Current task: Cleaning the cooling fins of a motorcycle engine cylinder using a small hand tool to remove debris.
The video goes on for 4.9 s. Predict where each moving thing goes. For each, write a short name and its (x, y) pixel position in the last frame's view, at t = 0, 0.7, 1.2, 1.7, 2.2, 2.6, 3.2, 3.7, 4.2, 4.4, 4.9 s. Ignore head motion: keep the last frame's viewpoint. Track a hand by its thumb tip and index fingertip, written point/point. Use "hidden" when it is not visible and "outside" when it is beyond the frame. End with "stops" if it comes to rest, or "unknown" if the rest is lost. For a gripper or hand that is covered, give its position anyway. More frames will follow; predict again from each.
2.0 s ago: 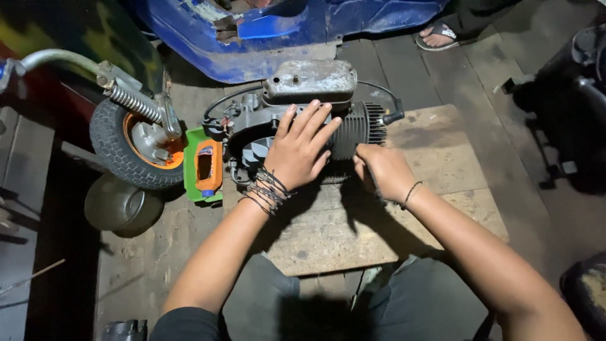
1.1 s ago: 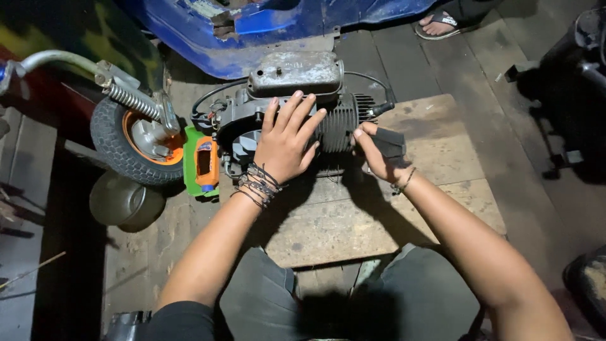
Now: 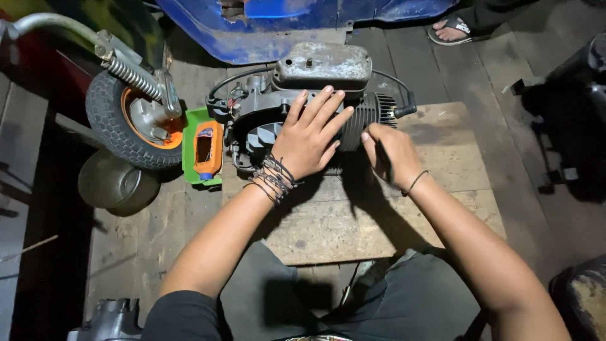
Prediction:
thin flat dark scraping strip: (382, 157) (390, 147) (376, 166) (387, 162) (377, 162) (390, 158) (382, 160) (396, 155) (394, 157) (392, 157) (375, 176)
right hand: (367, 136)/(368, 141) (365, 133)/(370, 143) (361, 146)/(369, 152) (366, 147)/(372, 155) (360, 155)/(369, 165) (369, 144)/(375, 154) (363, 149)/(368, 159) (371, 139)/(377, 151) (372, 139)/(374, 147) (371, 137)/(373, 143) (360, 155)/(369, 158)

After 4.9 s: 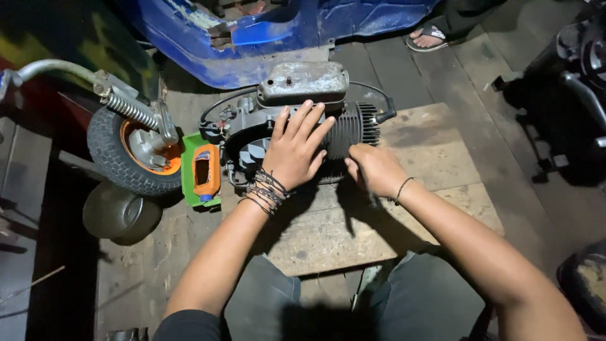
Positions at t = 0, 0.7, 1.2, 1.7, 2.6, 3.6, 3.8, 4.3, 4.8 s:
thin flat dark scraping strip: (365, 182) (379, 159) (379, 153) (389, 152) (377, 161) (377, 163) (378, 151) (374, 144) (381, 150)
right hand: (349, 163)/(358, 166) (356, 142)/(363, 149) (357, 144)/(364, 150) (360, 141)/(366, 153) (356, 144)/(366, 150) (357, 143)/(364, 151) (356, 139)/(366, 147) (359, 133)/(364, 139) (358, 139)/(366, 150)

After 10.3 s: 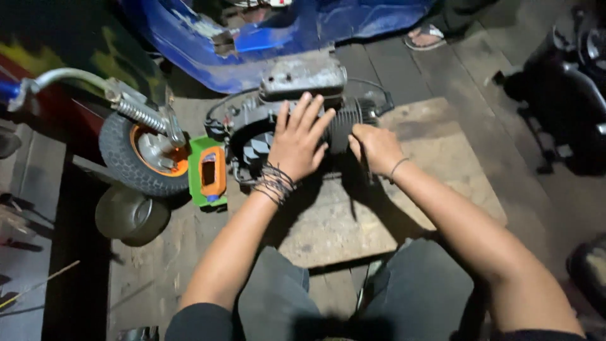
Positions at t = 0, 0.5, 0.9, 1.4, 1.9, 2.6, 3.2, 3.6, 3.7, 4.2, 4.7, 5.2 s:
thin flat dark scraping strip: (365, 161) (373, 169) (399, 158) (370, 159) (367, 151) (358, 171) (360, 179) (348, 181) (345, 188) (340, 186) (333, 187) (338, 182)
left hand: (324, 145)/(333, 109) (327, 143)/(334, 108) (325, 140)/(331, 110) (325, 140)/(331, 112) (321, 139)/(328, 112) (312, 137)/(326, 106) (311, 138)/(326, 107) (316, 140)/(326, 109) (317, 140)/(325, 109) stops
right hand: (351, 138)/(360, 142) (356, 155)/(361, 159) (369, 140)/(376, 152) (356, 136)/(363, 142) (349, 133)/(358, 139) (334, 150)/(341, 157) (334, 159)/(342, 163) (331, 159)/(340, 164) (328, 163)/(337, 168) (328, 163)/(336, 168) (327, 163)/(331, 162) (326, 167)/(334, 167)

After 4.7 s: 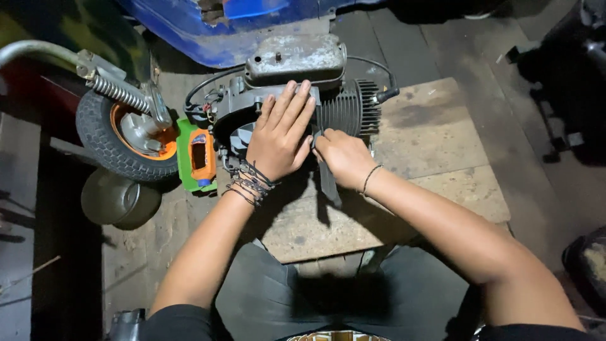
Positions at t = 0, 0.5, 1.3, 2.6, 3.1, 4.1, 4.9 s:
thin flat dark scraping strip: (327, 178) (332, 173) (353, 196) (332, 199) (339, 190) (330, 191) (345, 189)
right hand: (321, 151)/(326, 151) (320, 156)/(328, 157) (335, 173)/(339, 168) (326, 170)/(330, 165) (326, 170)/(333, 160) (326, 163)/(329, 157) (333, 164)/(339, 160)

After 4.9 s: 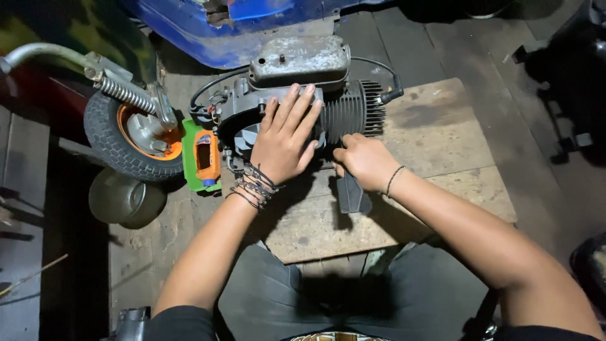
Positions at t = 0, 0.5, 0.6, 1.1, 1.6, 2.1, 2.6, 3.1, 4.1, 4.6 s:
thin flat dark scraping strip: (350, 191) (350, 189) (349, 193) (356, 187) (370, 185) (361, 187) (354, 189) (373, 188) (368, 184) (381, 181)
left hand: (319, 137)/(322, 99) (315, 139)/(320, 101) (314, 139)/(319, 101) (317, 139)/(321, 101) (320, 137)/(324, 100) (320, 133)/(326, 98) (319, 136)/(330, 103) (319, 138)/(325, 111) stops
right hand: (338, 167)/(344, 162) (338, 169)/(344, 162) (340, 172)/(343, 163) (340, 172)/(342, 159) (345, 169)/(350, 162) (339, 157)/(348, 157) (337, 159)/(348, 159) (348, 162)/(358, 161) (350, 164)/(356, 158) (359, 164)/(367, 159)

